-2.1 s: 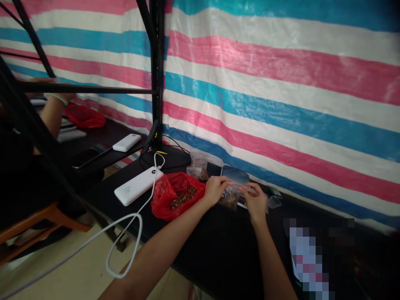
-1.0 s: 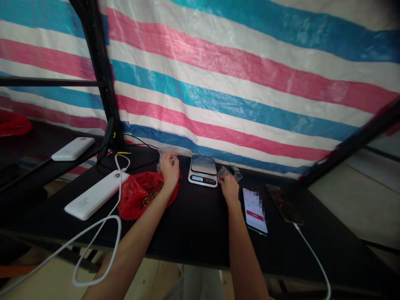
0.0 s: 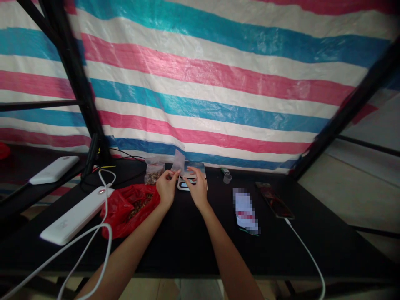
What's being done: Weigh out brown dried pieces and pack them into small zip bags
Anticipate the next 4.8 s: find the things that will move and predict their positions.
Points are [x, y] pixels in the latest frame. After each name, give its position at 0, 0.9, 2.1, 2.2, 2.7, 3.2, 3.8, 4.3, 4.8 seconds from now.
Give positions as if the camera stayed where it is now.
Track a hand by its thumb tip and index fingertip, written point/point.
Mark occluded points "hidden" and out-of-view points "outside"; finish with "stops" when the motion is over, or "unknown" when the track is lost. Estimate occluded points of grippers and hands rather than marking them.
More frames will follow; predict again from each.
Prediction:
empty clear zip bag: [179, 162] [176, 174] [180, 174] [179, 175] [180, 173] [185, 169] [187, 180] stops
left hand: [179, 171]/[177, 177] [182, 174]/[182, 177] [187, 177]/[187, 181] [187, 177]/[187, 181] [186, 178]/[186, 181] [183, 179]/[181, 179] [191, 185]/[190, 170] stops
right hand: [186, 178]/[188, 168] [185, 177]/[183, 174] [189, 177]/[187, 178] [190, 177]/[187, 178] [192, 175]/[189, 174] [193, 176]/[193, 177] [192, 176]/[190, 176] [192, 175]/[189, 175] [194, 174]/[194, 177]

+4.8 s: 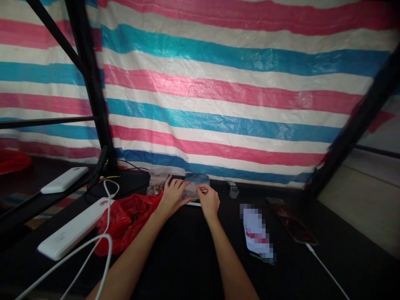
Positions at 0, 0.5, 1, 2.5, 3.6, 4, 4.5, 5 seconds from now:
empty clear zip bag: [191, 190] [191, 190] [190, 193] [202, 179] [198, 182] stops
small clear plastic cup: [234, 192] [234, 192] [234, 192] [234, 189] [223, 189] [156, 209] [162, 224] [159, 228]
red plastic bag of brown dried pieces: [127, 221] [127, 221] [127, 221] [127, 221] [127, 221] [136, 229] [143, 231] [145, 235]
left hand: [192, 197]/[192, 182] [191, 197]/[192, 181] [197, 202]/[193, 184] [207, 182]/[203, 172] [156, 251]/[168, 244] [135, 253]/[148, 241] [121, 236]/[117, 226] [121, 251]/[124, 244]
right hand: [198, 186]/[197, 189] [199, 184]/[199, 185] [195, 187]/[194, 188] [228, 187]/[231, 178] [220, 191]/[225, 182] [154, 219]/[156, 195] [160, 234]/[149, 221] [158, 239]/[150, 221]

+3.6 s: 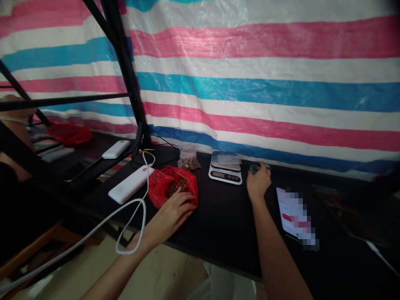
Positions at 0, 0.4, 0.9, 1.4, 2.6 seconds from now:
small clear plastic cup: [255, 169] [187, 180] [192, 193] [189, 196] [182, 192]
red plastic bag of brown dried pieces: [173, 187] [172, 193] [176, 196] [179, 199] [170, 197]
left hand: [191, 213]/[200, 209] [174, 211]/[183, 204] [161, 196]/[156, 188] [162, 207]/[163, 203] [155, 198]/[160, 187]
right hand: [251, 170]/[259, 162] [187, 187]/[188, 167] [192, 201]/[182, 188] [191, 204]/[183, 189] [186, 197]/[179, 184]

